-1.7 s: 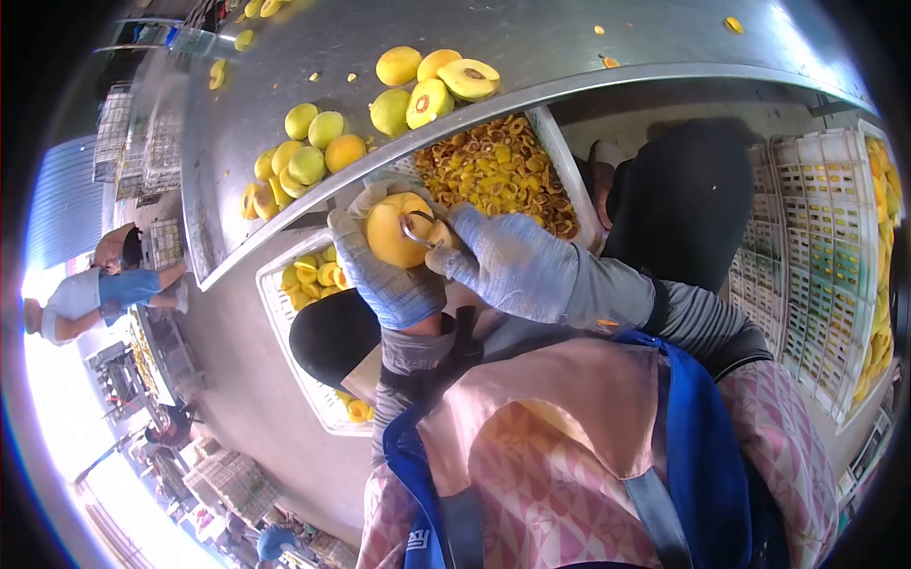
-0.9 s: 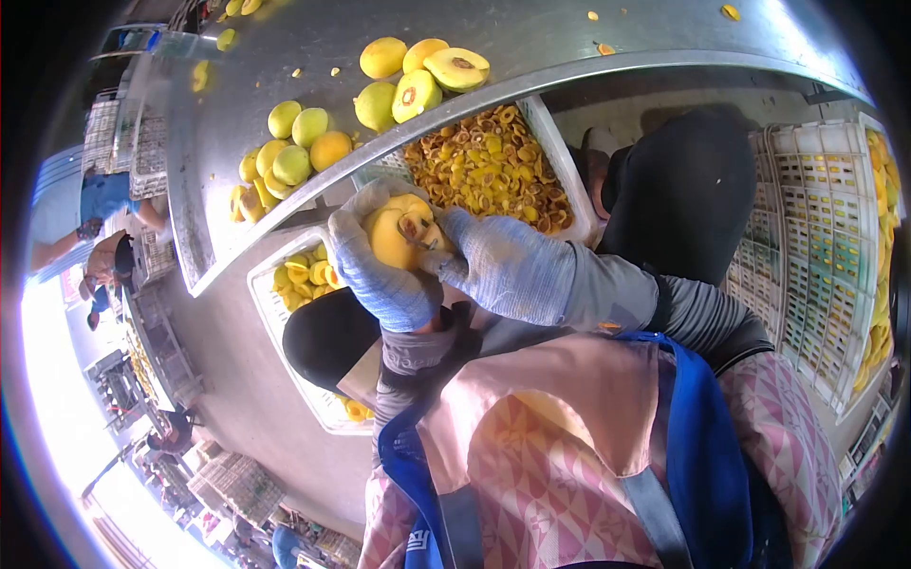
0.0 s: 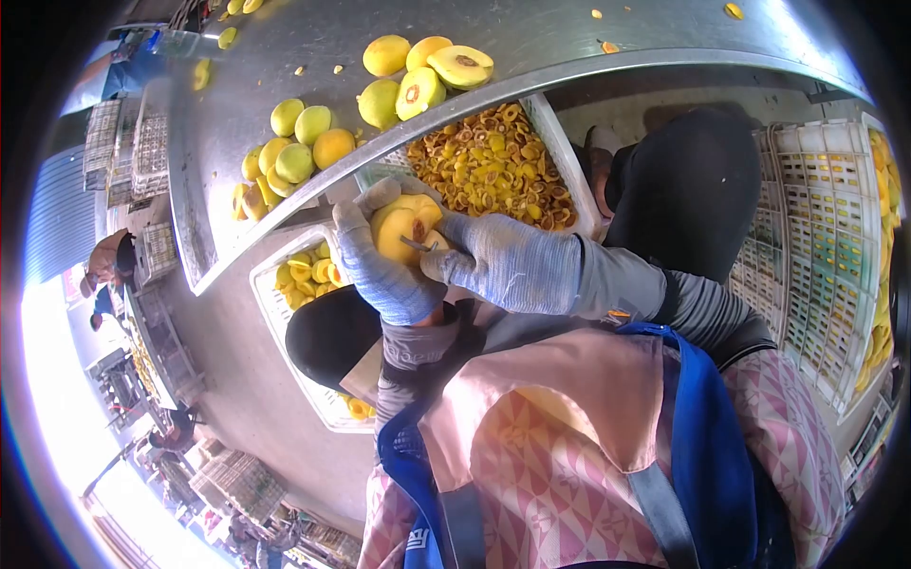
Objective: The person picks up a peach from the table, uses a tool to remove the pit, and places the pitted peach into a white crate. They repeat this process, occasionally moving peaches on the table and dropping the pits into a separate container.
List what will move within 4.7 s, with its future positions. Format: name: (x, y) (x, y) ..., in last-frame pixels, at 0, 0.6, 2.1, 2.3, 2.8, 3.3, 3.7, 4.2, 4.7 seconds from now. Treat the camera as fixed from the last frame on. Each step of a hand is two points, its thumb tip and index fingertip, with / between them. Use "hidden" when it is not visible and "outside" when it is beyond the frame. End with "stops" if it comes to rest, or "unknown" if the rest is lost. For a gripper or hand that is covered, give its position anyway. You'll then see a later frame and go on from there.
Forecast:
pitting knife with wooden handle: (428, 246) (430, 248) hidden hidden (402, 188) (449, 187) (467, 189) (445, 215) (455, 205)
yellow peach half: (407, 229) (409, 229) (398, 242) (364, 248) (329, 269) (258, 390) (338, 389) hidden hidden
left hand: (342, 216)/(389, 191) (347, 202)/(393, 190) (357, 219)/(376, 201) (301, 238)/(357, 220) (272, 268)/(296, 233) (237, 399)/(247, 368) (342, 395)/(349, 394) (282, 344)/(279, 332) (442, 191)/(444, 187)
right hand: (427, 264)/(445, 266) (444, 271)/(452, 239) (418, 275)/(421, 253) (437, 290)/(435, 263) (405, 214)/(421, 188) (447, 209)/(458, 183) (465, 209)/(482, 198) (444, 233)/(459, 211) (456, 226)/(472, 205)

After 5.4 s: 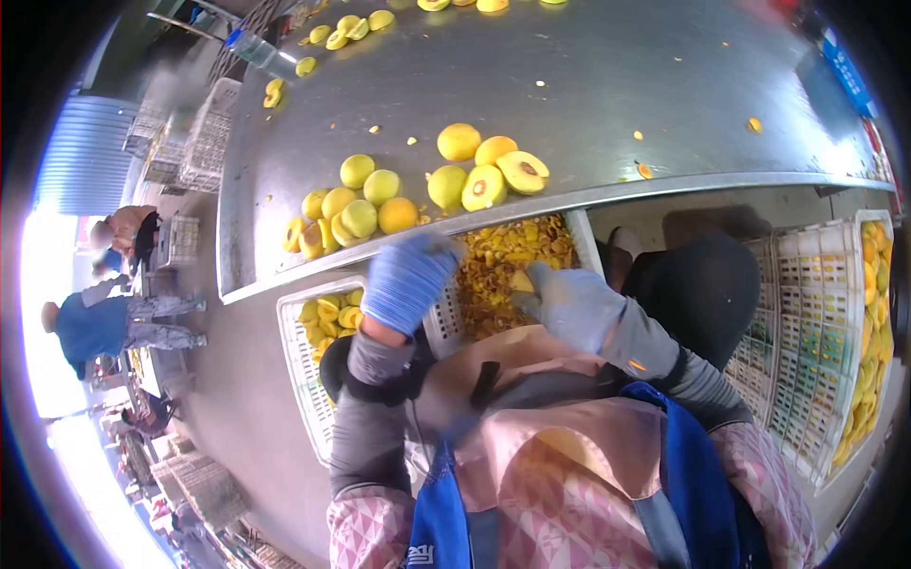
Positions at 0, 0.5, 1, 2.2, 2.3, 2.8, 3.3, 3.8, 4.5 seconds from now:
pitting knife with wooden handle: (521, 280) (526, 254) (522, 251) (487, 283) (486, 284) (482, 297) (487, 303) (495, 318) (499, 274)
orange-yellow peach half: (458, 141) (461, 141) (440, 223) (465, 276) (465, 276) (467, 281) (474, 284) (461, 278) (463, 265)
left hand: (451, 257)/(444, 252) (455, 155)/(473, 120) (389, 214)/(437, 175) (413, 261)/(459, 233) (418, 261)/(464, 236) (432, 246)/(458, 238) (431, 249)/(473, 245) (409, 250)/(447, 235) (436, 283)/(449, 232)
right hand: (518, 298)/(536, 284) (523, 276)/(534, 254) (518, 272)/(515, 253) (490, 304)/(499, 283) (493, 308)/(499, 285) (487, 314)/(500, 300) (491, 321)/(498, 316) (515, 316)/(502, 347) (496, 293)/(490, 272)

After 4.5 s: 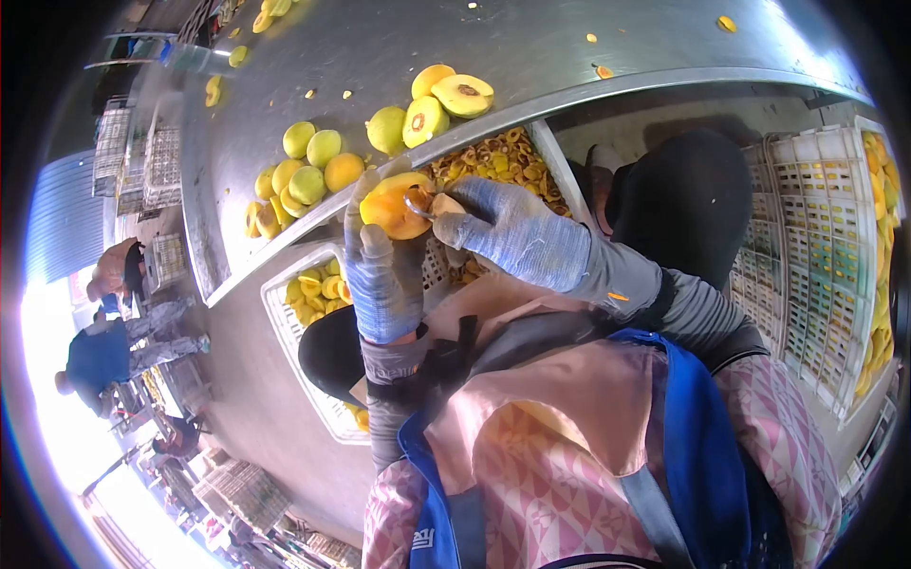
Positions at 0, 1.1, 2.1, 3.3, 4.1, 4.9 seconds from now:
pitting knife with wooden handle: (438, 208) (445, 213) (438, 223) (460, 212) (450, 220) (429, 208)
orange-yellow peach half: (397, 206) (392, 216) (389, 239) (245, 352) hidden hidden
green-yellow peach half: (299, 139) (299, 139) (299, 139) (299, 139) (307, 139) (386, 212)
left hand: (362, 232)/(378, 174) (362, 230)/(358, 196) (350, 249)/(370, 216) (230, 361)/(223, 343) (302, 145)/(302, 114) (329, 217)/(373, 180)
right hand: (435, 229)/(433, 208) (464, 231)/(456, 200) (466, 233)/(457, 214) (452, 230)/(469, 201) (445, 246)/(453, 219) (429, 237)/(446, 216)

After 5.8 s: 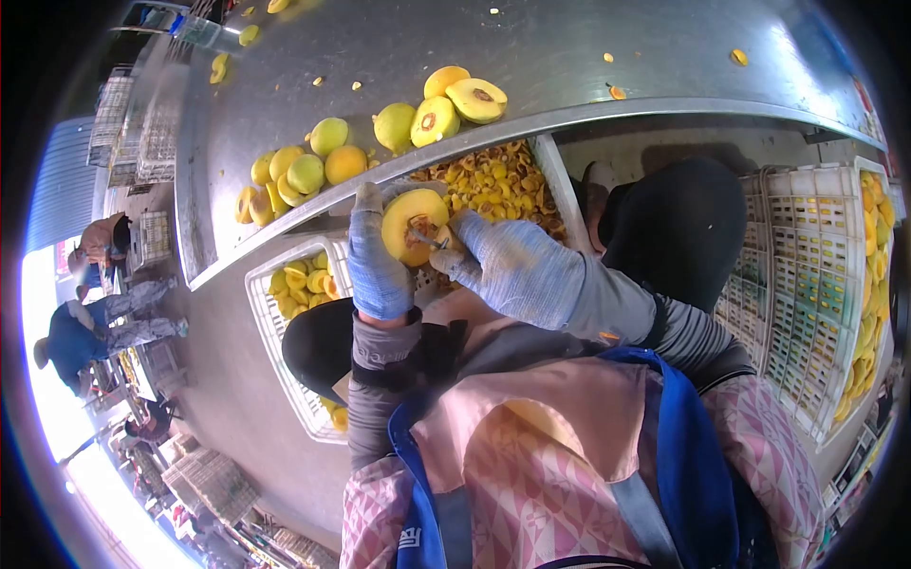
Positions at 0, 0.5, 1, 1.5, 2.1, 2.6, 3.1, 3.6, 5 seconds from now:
pitting knife with wooden handle: (438, 238) (439, 232) (439, 237) (437, 232) (463, 216) (459, 239) (456, 201) (449, 201) (453, 208)
green-yellow peach half: (414, 226) (418, 213) (424, 211) (423, 209) (391, 228) hidden hidden hidden hidden
green-yellow peach half: (330, 137) (330, 137) (330, 137) (330, 137) (330, 137) (330, 137) (314, 121) (408, 198) (425, 201)
left hand: (361, 196)/(395, 178) (363, 209)/(403, 177) (386, 214)/(403, 174) (383, 200)/(401, 179) (337, 218)/(366, 196) (259, 230)/(245, 211) (305, 111)/(319, 104) (350, 184)/(402, 156) (370, 189)/(410, 160)
right hand: (438, 265)/(457, 240) (437, 254)/(457, 239) (436, 254)/(443, 256) (442, 251)/(453, 239) (460, 234)/(471, 232) (461, 254)/(485, 239) (461, 220)/(485, 204) (446, 230)/(463, 205) (447, 234)/(462, 214)

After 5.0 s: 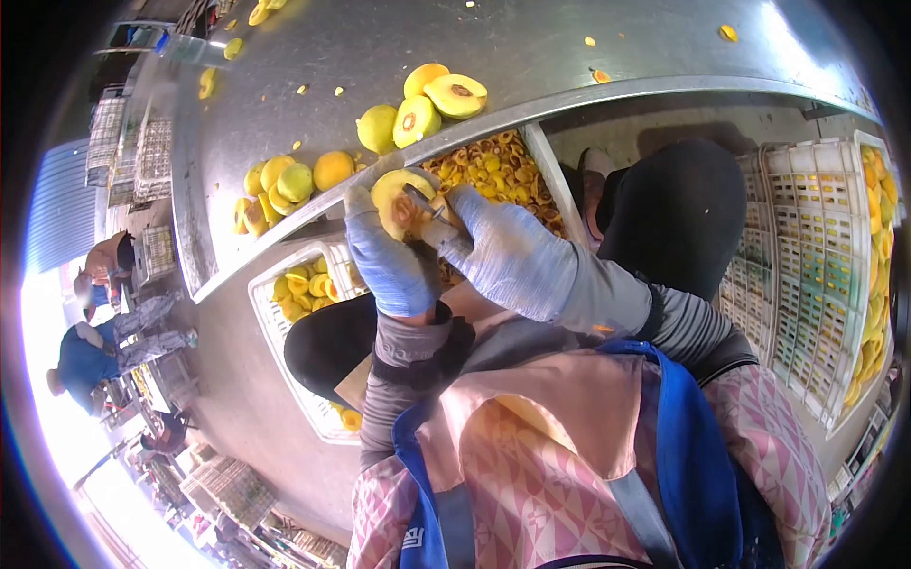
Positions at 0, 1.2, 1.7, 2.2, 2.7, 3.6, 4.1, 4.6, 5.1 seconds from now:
pitting knife with wooden handle: (433, 209) (437, 213) (432, 216) (432, 225) (430, 231) (432, 250) hidden hidden hidden
green-yellow peach half: (406, 203) (420, 237) (400, 218) (407, 223) (409, 223) (415, 227) (419, 227) stops
left hand: (348, 197)/(387, 164) (380, 214)/(404, 175) (395, 207)/(375, 179) (364, 210)/(385, 184) (352, 207)/(396, 194) (365, 209)/(402, 196) (375, 206)/(415, 199) (387, 202)/(420, 201) (403, 201)/(424, 199)
right hand: (427, 235)/(443, 213) (425, 239)/(433, 202) (425, 240)/(443, 220) (426, 255)/(443, 223) (433, 262)/(443, 227) (430, 270)/(445, 243) (423, 271)/(440, 249) (431, 272)/(448, 251) (430, 276)/(438, 253)

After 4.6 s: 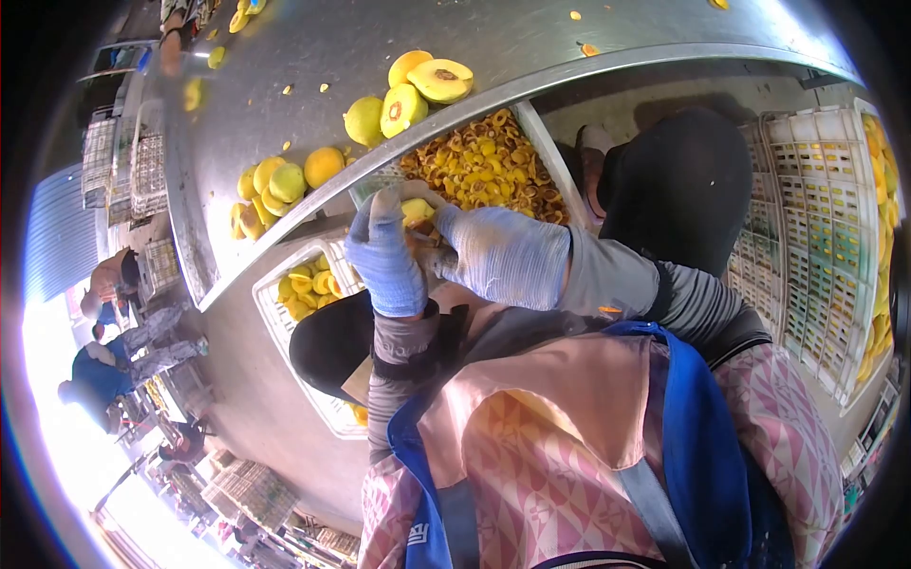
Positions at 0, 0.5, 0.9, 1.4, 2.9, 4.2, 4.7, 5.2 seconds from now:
pitting knife with wooden handle: hidden hidden (429, 240) (427, 236) (430, 231) (421, 209) (426, 203) (417, 202)
green-yellow peach half: (417, 216) (417, 217) (416, 215) (396, 215) hidden hidden hidden hidden
green peach half: (286, 182) (286, 182) (286, 182) (286, 182) (289, 183) (316, 168) stops
yellow peach half: (269, 172) (269, 172) (269, 172) (269, 172) (269, 172) (269, 172) (269, 172) (316, 126)
yellow peach half: (248, 182) (248, 182) (248, 182) (248, 182) (248, 182) (248, 182) (253, 178) (282, 137)
left hand: (375, 195)/(411, 190) (390, 191)/(414, 188) (388, 201)/(418, 192) (388, 207)/(387, 191) (289, 186)/(279, 150) (303, 168)/(285, 156) (253, 180)/(246, 173) (283, 145)/(272, 129)
right hand: (426, 262)/(443, 239) (426, 266)/(433, 242) (418, 257)/(422, 274) (422, 265)/(437, 245) (434, 247)/(452, 224) (418, 237)/(441, 218) (423, 231)/(441, 214) (417, 232)/(440, 209)

